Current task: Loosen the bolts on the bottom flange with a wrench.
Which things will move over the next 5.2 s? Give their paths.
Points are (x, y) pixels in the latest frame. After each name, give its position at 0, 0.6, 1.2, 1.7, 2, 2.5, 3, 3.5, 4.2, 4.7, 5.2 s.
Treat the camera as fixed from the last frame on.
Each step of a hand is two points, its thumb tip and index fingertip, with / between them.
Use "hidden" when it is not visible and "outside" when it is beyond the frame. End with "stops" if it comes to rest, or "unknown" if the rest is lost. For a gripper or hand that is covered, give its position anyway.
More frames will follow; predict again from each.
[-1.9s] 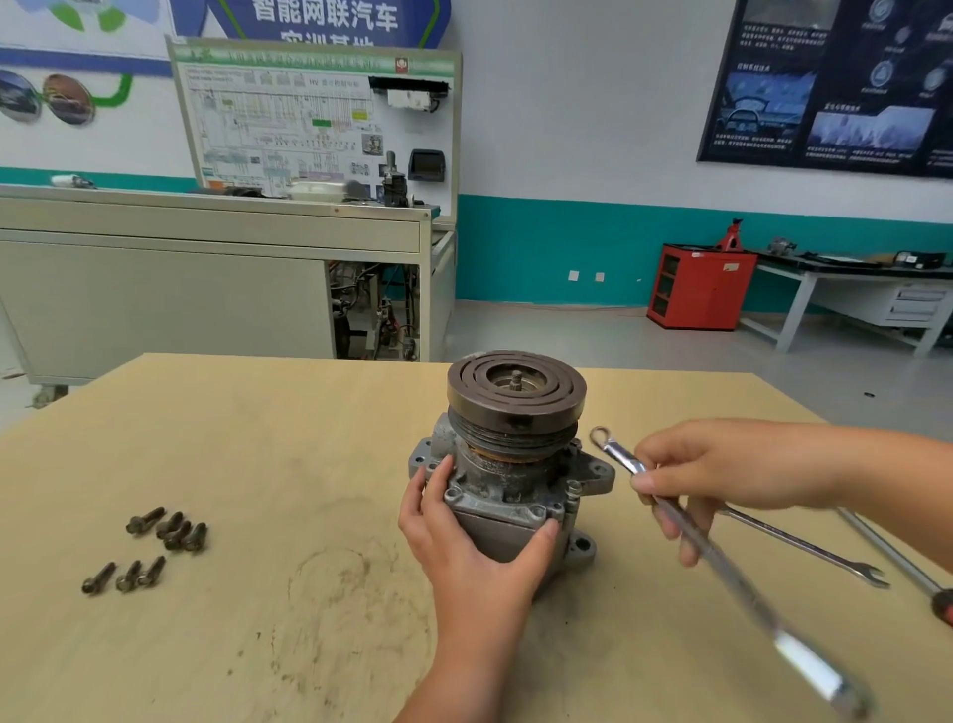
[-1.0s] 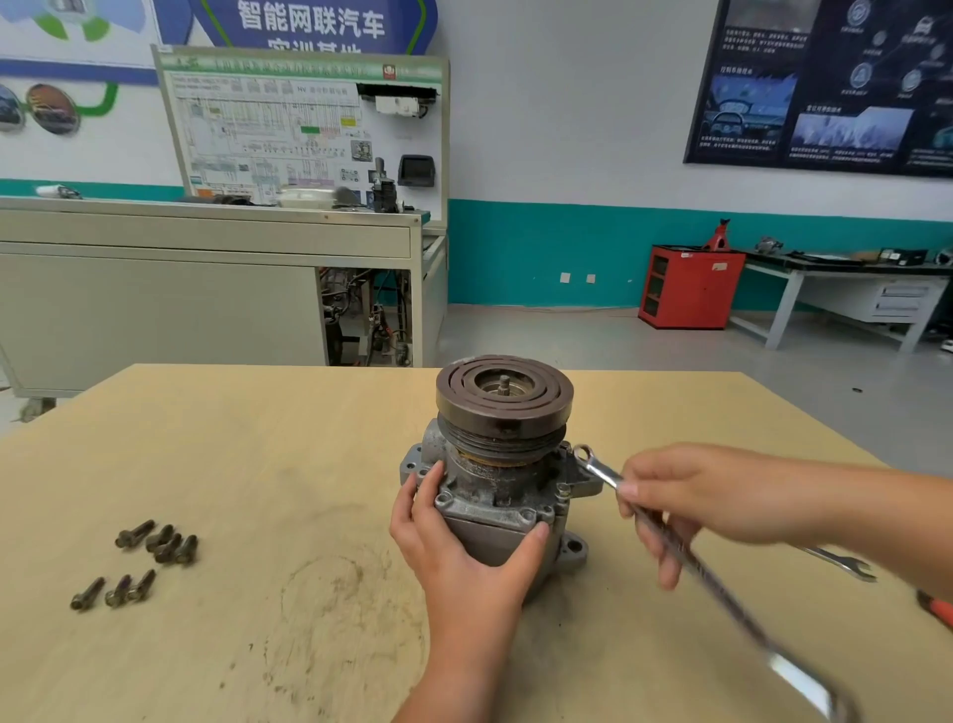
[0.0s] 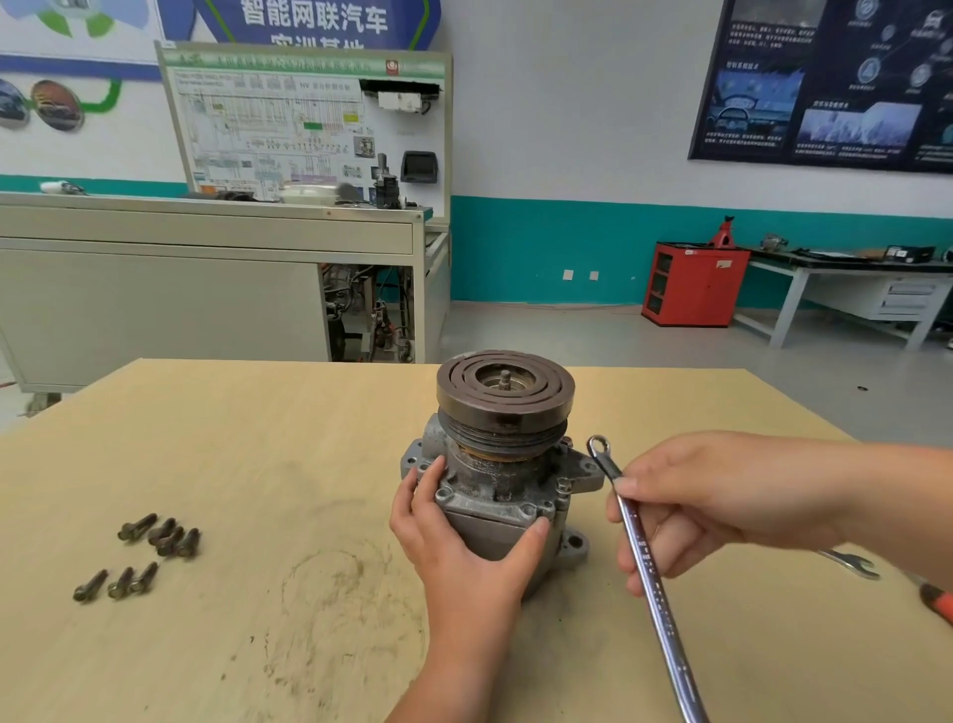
long offset ring wrench: (657, 596) (665, 439) (709, 566) (723, 529) (670, 438) (560, 624) (495, 580) (609, 601) (620, 587) (549, 616) (500, 558)
left hand: (544, 526)/(453, 457) (546, 526)/(457, 457) (543, 525)/(455, 458) (547, 524)/(461, 460) (545, 526)/(462, 460) (548, 524)/(458, 456) (497, 489)/(443, 472) (551, 528)/(462, 460) (554, 533)/(463, 458) (550, 538)/(462, 461) (538, 488)/(455, 469)
right hand: (603, 481)/(612, 527) (592, 461)/(622, 483) (571, 469)/(592, 512) (586, 480)/(628, 522) (607, 450)/(612, 481) (581, 553)/(556, 552) (499, 503)/(563, 627) (556, 490)/(555, 525) (604, 547)/(616, 579) (550, 532)/(538, 593) (496, 505)/(527, 501)

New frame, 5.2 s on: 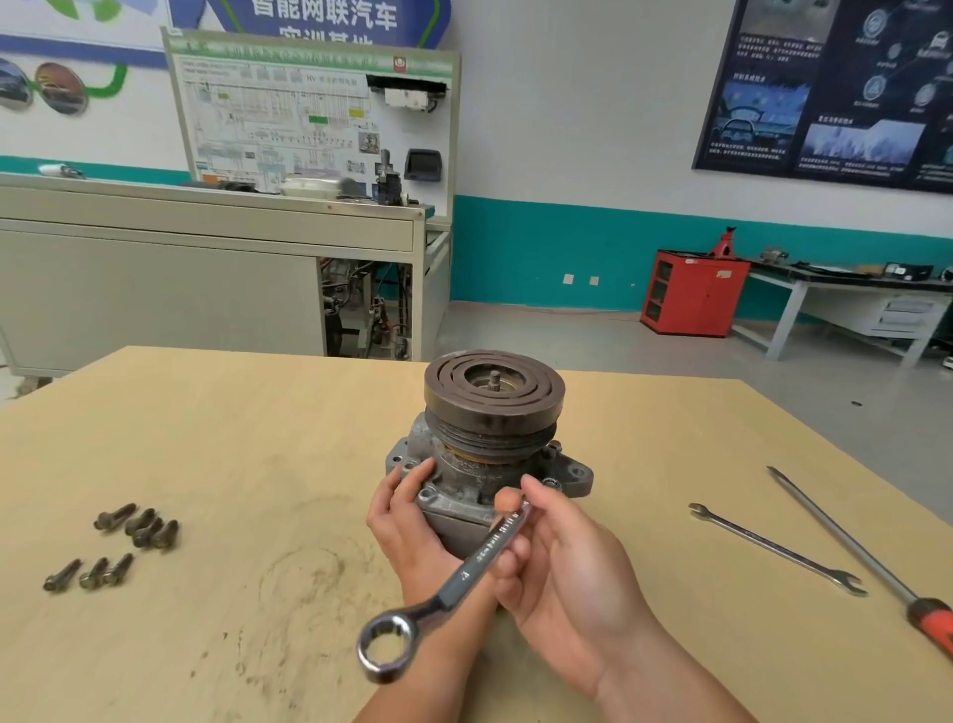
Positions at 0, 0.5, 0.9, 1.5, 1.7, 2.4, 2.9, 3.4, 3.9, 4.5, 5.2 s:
long offset ring wrench: (479, 564) (702, 603) (688, 502) (637, 608) (716, 572) (622, 621) (666, 434) (649, 594) (699, 520) (712, 570) (693, 482)
left hand: (524, 492)/(442, 469) (532, 533)/(451, 467) (540, 540)/(452, 461) (542, 539)/(454, 463) (533, 538)/(454, 464) (541, 541)/(452, 463) stops
right hand: (479, 508)/(509, 506) (577, 502)/(645, 559) (597, 474)/(611, 509) (553, 489)/(554, 528) (576, 486)/(605, 532) (552, 491)/(559, 547) (596, 449)/(610, 466) (558, 483)/(562, 528) (611, 477)/(619, 513) (580, 477)/(581, 523) (575, 469)/(607, 512)

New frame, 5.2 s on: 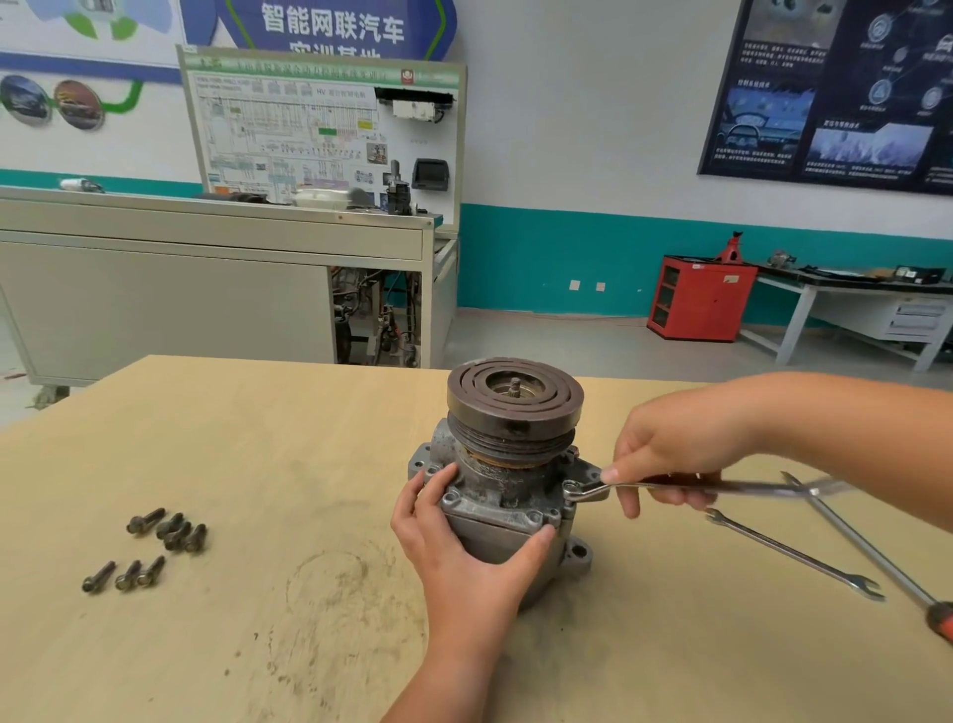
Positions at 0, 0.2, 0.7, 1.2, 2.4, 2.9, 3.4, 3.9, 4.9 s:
long offset ring wrench: (712, 486) (651, 432) (648, 615) (660, 430) (754, 554) (717, 597) (747, 514) (706, 612) hidden
left hand: (561, 547)/(475, 466) (559, 547)/(474, 467) (563, 544)/(477, 466) (553, 544)/(476, 470) (559, 544)/(476, 471) (553, 532)/(471, 469) (545, 523)/(452, 461) (698, 641)/(697, 605) (646, 559)/(578, 476)
right hand: (595, 474)/(627, 515) (591, 460)/(595, 484) (591, 510)/(591, 552) (586, 461)/(621, 479) (647, 490)/(669, 524) (586, 490)/(610, 534) (673, 462)/(663, 483) (677, 546)/(663, 530) (551, 480)/(569, 486)

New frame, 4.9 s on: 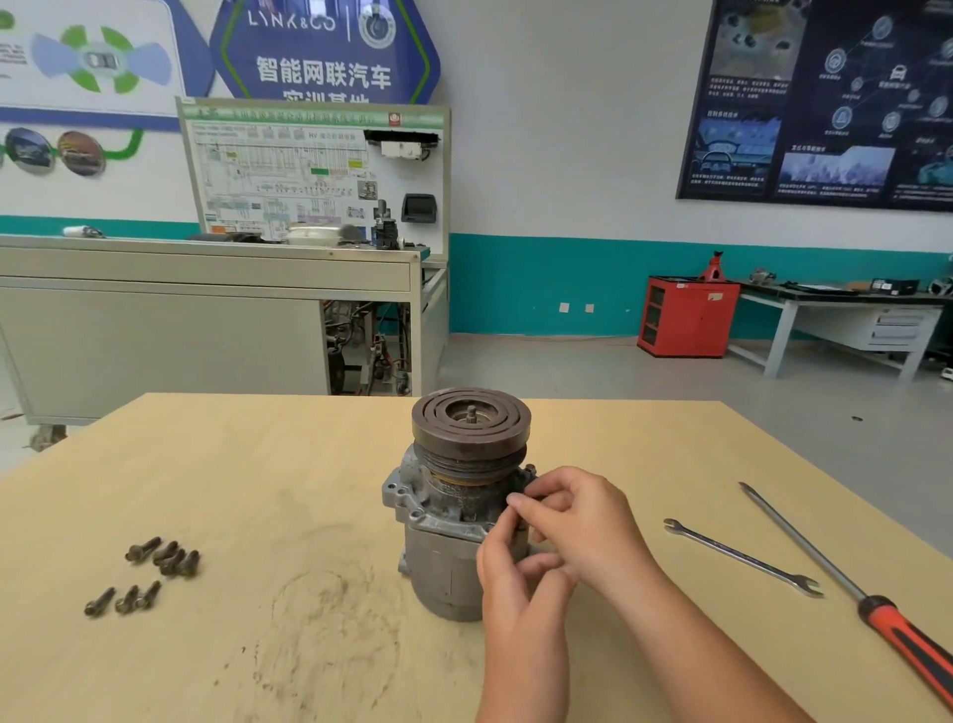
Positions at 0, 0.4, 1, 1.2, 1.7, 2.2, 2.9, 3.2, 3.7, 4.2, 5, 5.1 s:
long offset ring wrench: hidden hidden (648, 615) (648, 615) (659, 579) (605, 591) (611, 461) (604, 576) (622, 565) (634, 581) (656, 479) (688, 536)
left hand: (580, 559)/(526, 489) (582, 587)/(506, 489) (566, 568)/(519, 484) (557, 614)/(525, 519) (495, 516)/(410, 458) (511, 539)/(406, 468) (507, 541)/(412, 476) (513, 537)/(415, 474) (510, 538)/(414, 475) (511, 539)/(415, 473) (504, 526)/(414, 464) (562, 581)/(520, 497)
right hand: (506, 495)/(521, 499) (517, 492)/(512, 488) (524, 501)/(500, 484) (588, 529)/(608, 512) (630, 516)/(623, 531) (525, 500)/(534, 550) (568, 453)/(578, 487) (530, 495)/(534, 531) (534, 499)/(548, 535) (566, 496)/(579, 526) (602, 470)/(597, 490) (633, 490)/(621, 511)

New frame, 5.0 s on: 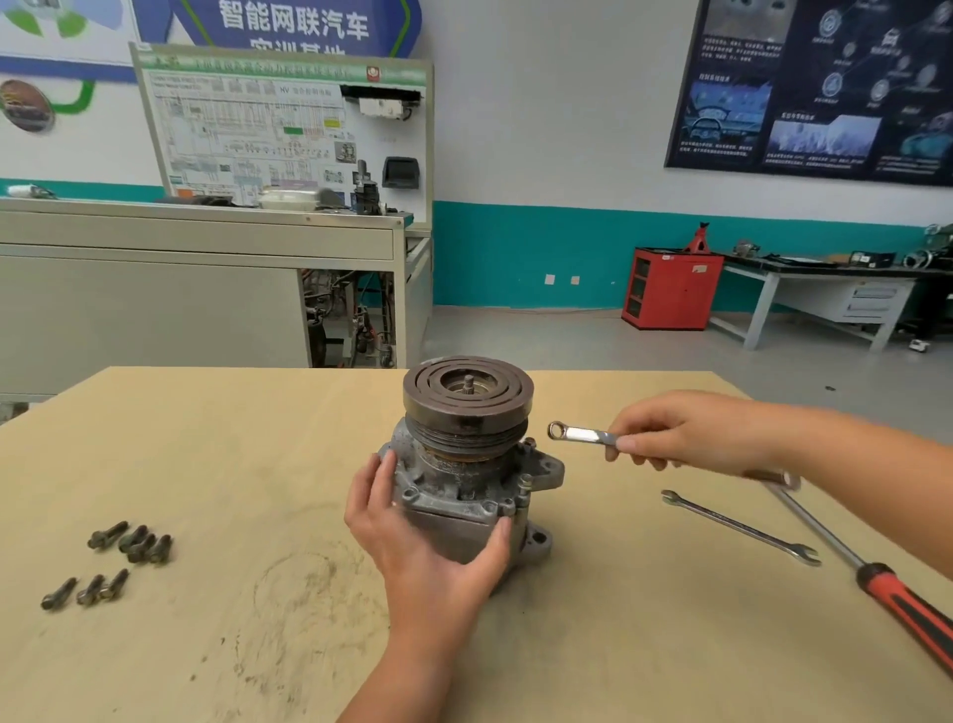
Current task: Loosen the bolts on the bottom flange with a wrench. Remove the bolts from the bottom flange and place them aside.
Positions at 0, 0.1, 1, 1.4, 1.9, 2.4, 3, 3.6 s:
long offset ring wrench: (673, 453) (702, 512) (673, 558) (664, 573) stops
metal compressor with pulley: (466, 474) (462, 477) (462, 477) (462, 477) (462, 477) (462, 477) (479, 486) (485, 495)
dark flange bolt: (524, 483) (524, 483) (524, 477) (415, 542) (132, 581) (142, 581) stops
left hand: (505, 506)/(406, 440) (572, 564)/(527, 475) (598, 555)/(567, 501) (488, 623)/(414, 512) (45, 657)/(83, 615) (251, 626)/(242, 545) (500, 533)/(403, 467) (452, 486)/(425, 451)
right hand: (607, 444)/(603, 465) (638, 464)/(625, 486) (518, 478)/(515, 463) (411, 562)/(403, 547) (133, 579)/(126, 575) (355, 477)/(338, 440) (534, 468)/(520, 441) (542, 483)/(541, 453)

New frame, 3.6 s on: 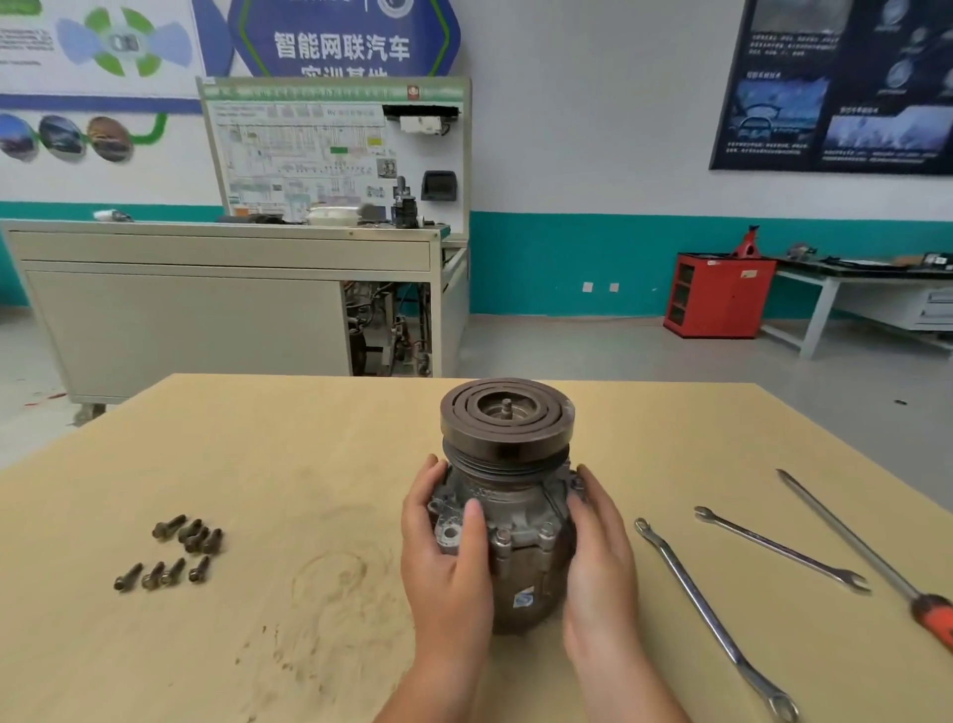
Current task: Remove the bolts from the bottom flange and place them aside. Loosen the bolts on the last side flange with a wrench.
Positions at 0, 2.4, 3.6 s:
long offset ring wrench: (706, 611) (461, 642) (394, 642)
left hand: (474, 495)/(448, 460) (435, 536)/(453, 510) (483, 553)/(445, 477)
right hand: (565, 494)/(564, 464) (442, 528)/(444, 601) (411, 571)/(395, 636)

